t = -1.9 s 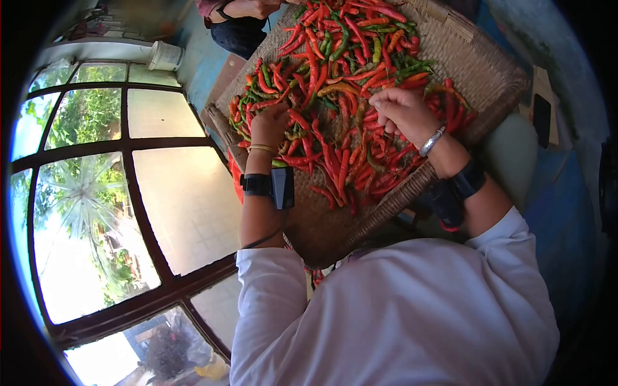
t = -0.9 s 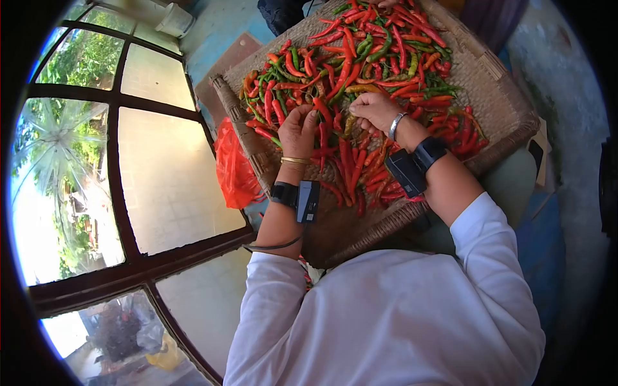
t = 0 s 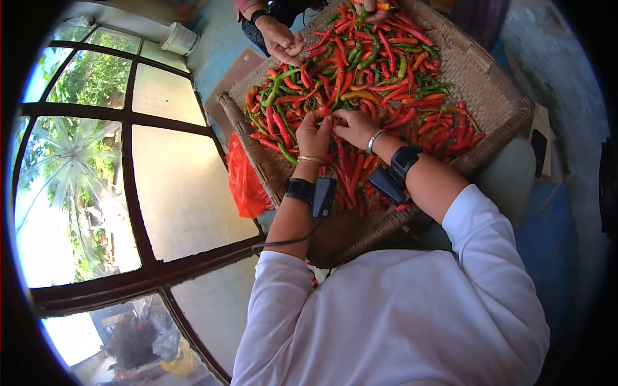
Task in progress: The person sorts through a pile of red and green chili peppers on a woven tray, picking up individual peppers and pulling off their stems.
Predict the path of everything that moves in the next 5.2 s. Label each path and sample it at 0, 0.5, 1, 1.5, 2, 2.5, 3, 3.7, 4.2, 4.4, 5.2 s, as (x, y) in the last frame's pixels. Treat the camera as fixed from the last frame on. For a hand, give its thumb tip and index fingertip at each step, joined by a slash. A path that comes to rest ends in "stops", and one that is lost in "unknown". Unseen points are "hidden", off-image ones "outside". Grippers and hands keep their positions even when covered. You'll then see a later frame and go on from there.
plump red chili pepper: (323, 112) (332, 117) (332, 115) (331, 116) (339, 123) (369, 160) (367, 153) (341, 115) (303, 106) (313, 105) (301, 112)
curved orange chili pepper: hidden hidden hidden hidden hidden hidden hidden hidden (283, 128) (282, 130) (274, 137)
left hand: (329, 117)/(325, 115) (309, 128)/(314, 129) (326, 143)/(318, 142) (335, 141)/(328, 138) (339, 142)/(330, 137) (348, 149)/(334, 143) (337, 145)/(330, 140) (332, 140)/(322, 141) (321, 143)/(319, 146) (314, 142)/(311, 145) (313, 123)/(307, 127)
right hand: (333, 126)/(334, 120) (335, 132)/(342, 138) (343, 131)/(349, 136) (341, 133)/(344, 135) (339, 137)/(342, 138) (360, 161)/(364, 166) (358, 161)/(359, 164) (351, 131)/(355, 136) (319, 118)/(326, 125) (332, 118)/(338, 125) (316, 112)/(318, 116)

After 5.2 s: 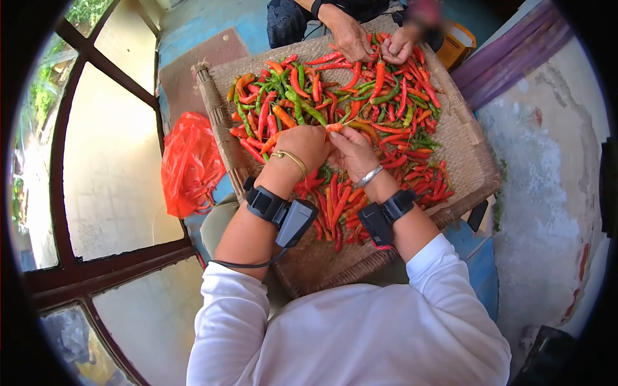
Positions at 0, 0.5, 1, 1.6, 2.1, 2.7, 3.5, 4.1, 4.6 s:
plump red chili pepper: (334, 128) (347, 86) hidden hidden hidden hidden hidden hidden hidden
green chili pepper: hidden hidden (316, 117) (333, 128) (346, 124) hidden hidden hidden hidden
slender orange chili pepper: hidden hidden hidden hidden hidden hidden (308, 110) (296, 101) (296, 101)
left hand: (327, 141)/(315, 142) (306, 132)/(294, 130) (316, 144)/(307, 140) (324, 127)/(328, 113) (332, 132)/(327, 126) (306, 107)/(299, 98) (284, 139)/(284, 137) (274, 130)/(272, 130) (282, 134)/(280, 134)
right hand: (334, 132)/(328, 135) (381, 98)/(372, 91) (324, 133)/(330, 125) (343, 123)/(337, 122) (338, 128)/(335, 125) (331, 125)/(329, 125) (340, 132)/(337, 131) (299, 140)/(299, 120) (311, 128)/(315, 125)

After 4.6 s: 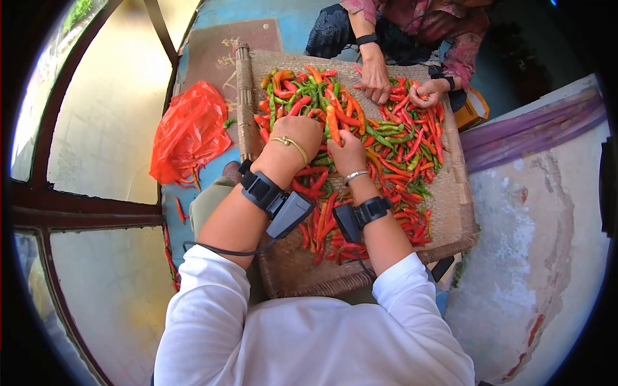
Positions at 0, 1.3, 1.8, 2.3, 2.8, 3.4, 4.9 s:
small green chili pepper: hidden (368, 116) (391, 121) hidden hidden hidden hidden
red chili pepper: hidden hidden hidden (313, 145) (335, 163) hidden hidden
left hand: (311, 139)/(307, 138) (359, 125)/(353, 128) (323, 88)/(316, 76) (329, 92)/(324, 81) (347, 113)/(346, 105) (351, 114)/(352, 103) (361, 150)/(353, 150)
right hand: (332, 143)/(336, 141) (346, 138)/(335, 134) (380, 124)/(400, 116) (308, 153)/(319, 150) (335, 183)/(343, 188) (321, 134)/(331, 128) (328, 172)/(326, 175)

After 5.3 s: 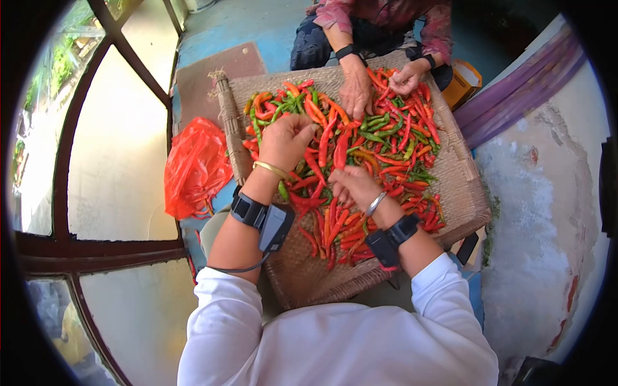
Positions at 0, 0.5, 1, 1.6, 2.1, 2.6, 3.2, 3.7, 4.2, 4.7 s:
stubby light green chili pepper: (283, 190) (281, 189) (313, 172) (356, 160) (345, 170) (370, 122) hidden hidden hidden hidden
orange-red chili pepper: hidden hidden hidden hidden hidden (326, 171) (333, 169) (365, 111) (365, 111) hidden
slim green chili pepper: hidden hidden hidden hidden hidden hidden hidden hidden (327, 146) (368, 112)
left hand: (313, 127)/(309, 126) (300, 121)/(295, 120) (313, 147)/(307, 145) (328, 183)/(315, 177) (342, 154)/(337, 138) (314, 159)/(304, 156) (305, 169)/(301, 167) (291, 133)/(288, 133) (323, 168)/(312, 161) (303, 164)/(295, 163)
right hand: (335, 170)/(331, 183) (282, 185)/(288, 169) (309, 177)/(311, 172) (367, 150)/(359, 152) (351, 155)/(345, 161) (382, 129)/(369, 129) (340, 174)/(342, 165) (349, 157)/(349, 153) (329, 160)/(319, 169) (377, 129)/(360, 128)

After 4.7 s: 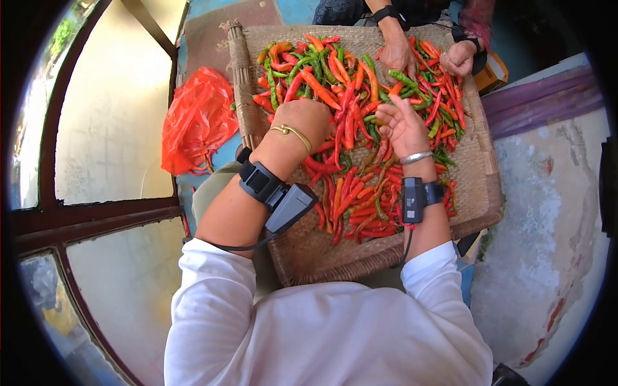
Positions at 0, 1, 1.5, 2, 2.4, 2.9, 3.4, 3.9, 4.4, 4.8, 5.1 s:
long red chili pepper: (350, 130) (350, 130) (350, 130) (351, 147) (387, 86) hidden hidden hidden hidden hidden hidden
short orange-red chili pepper: hidden hidden hidden hidden hidden hidden hidden (353, 121) (396, 97) hidden hidden
left hand: (323, 126)/(313, 124) (331, 105)/(333, 98) (321, 101)/(323, 98) (320, 128)/(321, 126) (323, 132)/(320, 129) (334, 147)/(326, 144) (338, 134)/(338, 132) (350, 104)/(340, 107) (331, 148)/(331, 143) (326, 138)/(324, 133) (323, 121)/(322, 119)
right hand: (410, 101)/(390, 96) (405, 101)/(393, 101) (345, 144)/(359, 143) (359, 156)/(369, 167) (405, 105)/(398, 103) (353, 135)/(357, 131) (400, 111)/(416, 99) (354, 130)/(341, 138) (369, 127)/(379, 103) (335, 152)/(346, 147) (349, 147)/(358, 153)

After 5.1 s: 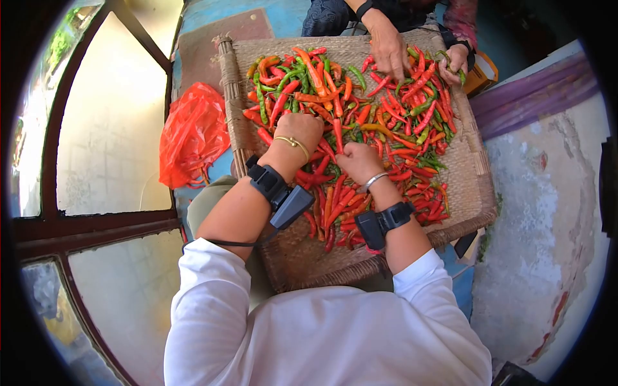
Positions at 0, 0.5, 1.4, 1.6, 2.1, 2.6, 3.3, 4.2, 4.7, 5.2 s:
long light green chili pepper: hidden hidden hidden (347, 134) (347, 134) (347, 134) (348, 99) (358, 121) hidden hidden
left hand: (310, 132)/(309, 130) (315, 134)/(315, 130) (324, 145)/(320, 144) (326, 149)/(320, 144) (325, 139)/(323, 135) (332, 151)/(329, 140) (353, 141)/(335, 134) (365, 146)/(361, 148) (359, 127)/(361, 124) (349, 105)/(349, 102)
right hand: (336, 156)/(346, 161) (348, 135)/(347, 128) (401, 114)/(386, 108) (517, 227)/(482, 220) unknown

